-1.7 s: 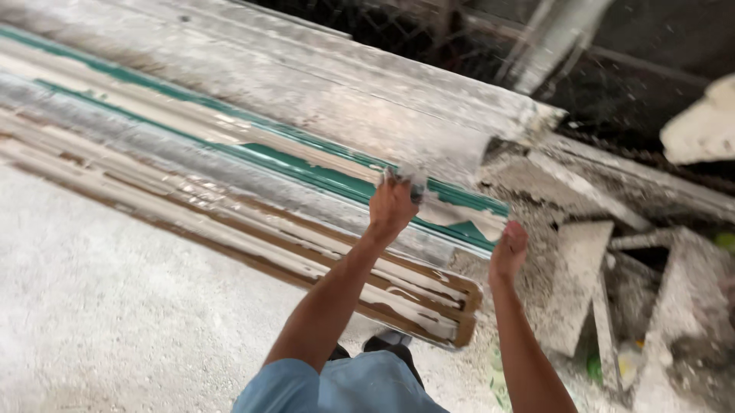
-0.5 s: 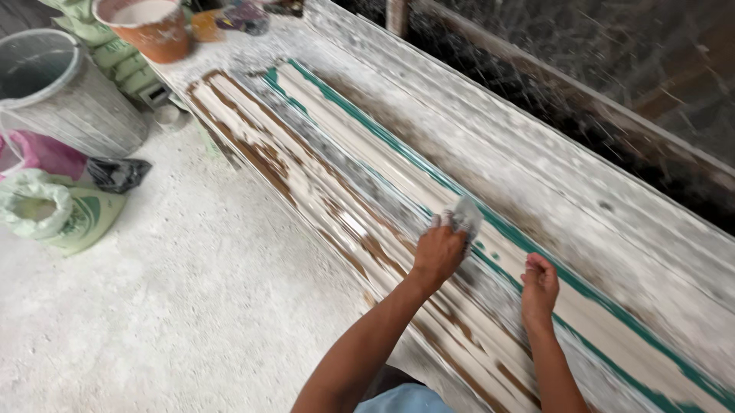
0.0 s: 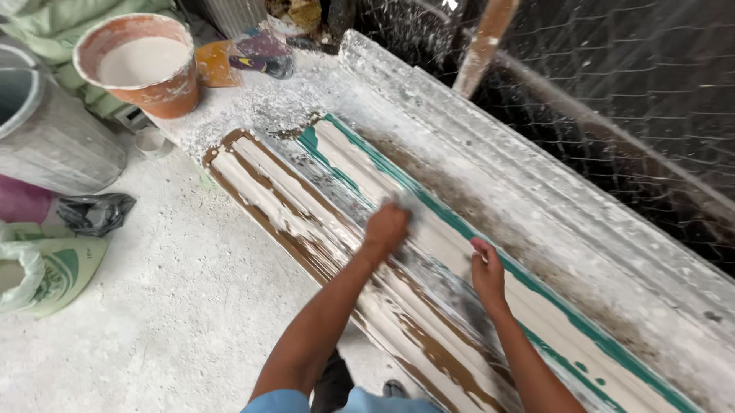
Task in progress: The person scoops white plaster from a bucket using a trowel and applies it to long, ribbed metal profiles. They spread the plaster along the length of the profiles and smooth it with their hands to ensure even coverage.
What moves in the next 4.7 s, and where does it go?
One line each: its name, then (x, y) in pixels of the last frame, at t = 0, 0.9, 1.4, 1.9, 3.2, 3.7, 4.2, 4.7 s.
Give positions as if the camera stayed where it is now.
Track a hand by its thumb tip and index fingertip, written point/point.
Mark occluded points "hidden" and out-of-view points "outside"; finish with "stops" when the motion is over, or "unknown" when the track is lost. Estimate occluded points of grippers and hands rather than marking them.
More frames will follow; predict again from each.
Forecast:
gray metal scoop: (405, 206) (266, 97) stops
left hand: (405, 225)/(409, 214) (380, 188)/(369, 187) (365, 169)/(342, 161) (447, 244)/(423, 237) outside outside outside outside
right hand: (476, 250)/(474, 238) (358, 162)/(360, 151) (339, 163)/(344, 149) (428, 237)/(424, 216) outside outside outside outside

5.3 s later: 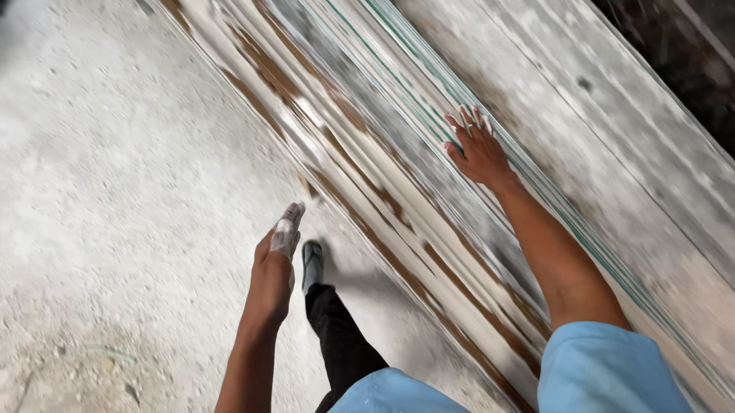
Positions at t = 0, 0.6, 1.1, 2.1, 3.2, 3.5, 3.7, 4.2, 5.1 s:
left hand: (283, 226)/(297, 207) (203, 66)/(213, 52) (176, 0)/(190, 7) (192, 20)/(192, 17) (415, 308)/(390, 269) (510, 392)/(475, 347) outside/(525, 376) outside/(560, 392) (418, 365)/(392, 328)
right hand: (446, 147)/(449, 115) outside outside (281, 82)/(278, 52) (522, 326)/(512, 295) (586, 388)/(568, 353) outside/(605, 387) (692, 384)/(677, 397) (529, 350)/(549, 307)

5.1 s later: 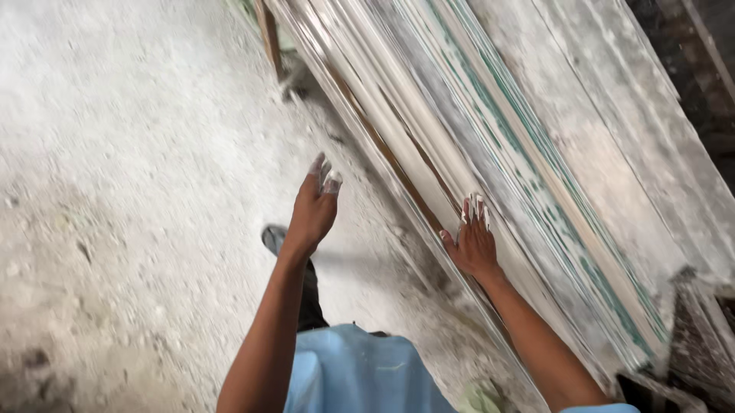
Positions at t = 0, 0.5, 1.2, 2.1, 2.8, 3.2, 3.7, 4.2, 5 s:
left hand: (333, 179)/(320, 157) (226, 77)/(216, 56) outside outside outside (262, 77)/(253, 56) (331, 213)/(321, 188) (408, 307)/(400, 275) (395, 306)/(386, 273)
right hand: (442, 234)/(467, 203) (339, 99)/(356, 65) outside outside (304, 79)/(312, 67) (358, 157)/(363, 138) (431, 281)/(431, 261) (482, 374)/(481, 347) (523, 367)/(541, 351)

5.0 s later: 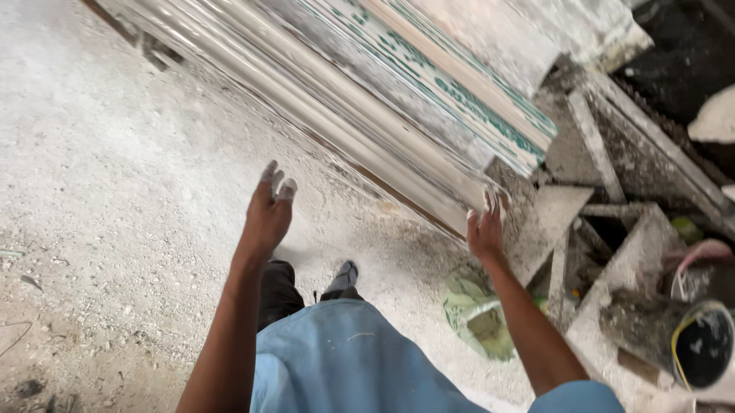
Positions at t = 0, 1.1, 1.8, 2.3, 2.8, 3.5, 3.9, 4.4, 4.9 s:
left hand: (287, 187)/(272, 163) outside outside outside outside outside outside outside outside
right hand: (474, 213)/(487, 193) (136, 33)/outside outside outside outside outside outside outside outside

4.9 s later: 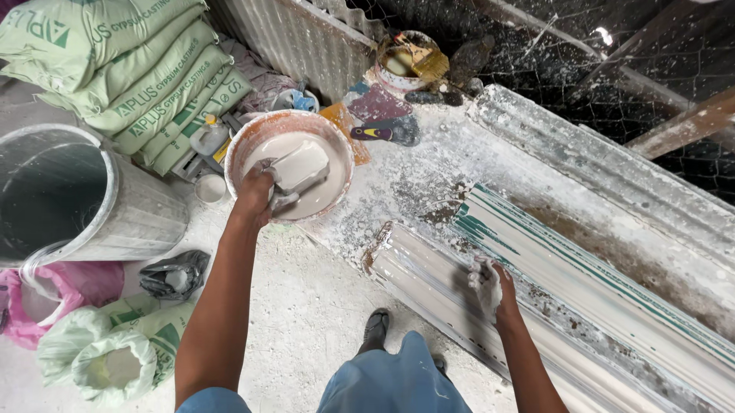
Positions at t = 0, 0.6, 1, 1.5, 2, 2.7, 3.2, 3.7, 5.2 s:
gray metal scoop: (299, 171) (433, 164) (456, 190) (460, 191) (568, 232) outside outside outside outside
left hand: (274, 178)/(277, 162) (394, 161)/(399, 153) (425, 186)/(425, 177) (427, 187)/(427, 170) (522, 213)/(522, 201) outside outside outside outside
right hand: (491, 260)/(479, 259) (538, 302)/(527, 298) (560, 333)/(549, 326) (579, 348)/(568, 340) (670, 405)/(656, 393) outside outside outside outside

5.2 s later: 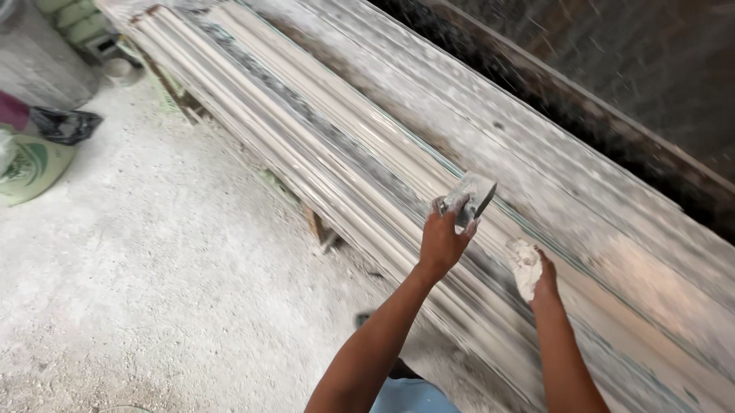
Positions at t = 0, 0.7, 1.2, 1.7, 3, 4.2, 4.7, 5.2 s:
gray metal scoop: (471, 197) (298, 111) (205, 45) (177, 23) (198, 14) (254, 76) (299, 94) (381, 157)
left hand: (476, 221)/(468, 195) (285, 120)/(285, 118) (193, 54)/(193, 54) (179, 34)/(173, 25) (175, 5)/(193, 10) (243, 73)/(250, 63) (287, 88)/(297, 81) (369, 149)/(381, 143)
right hand: (539, 247)/(521, 241) (373, 146)/(369, 154) (334, 127)/(340, 134) (316, 122)/(313, 124) (301, 142)/(309, 149) (283, 177)/(292, 182) (302, 201)/(313, 206) (364, 267)/(372, 265)

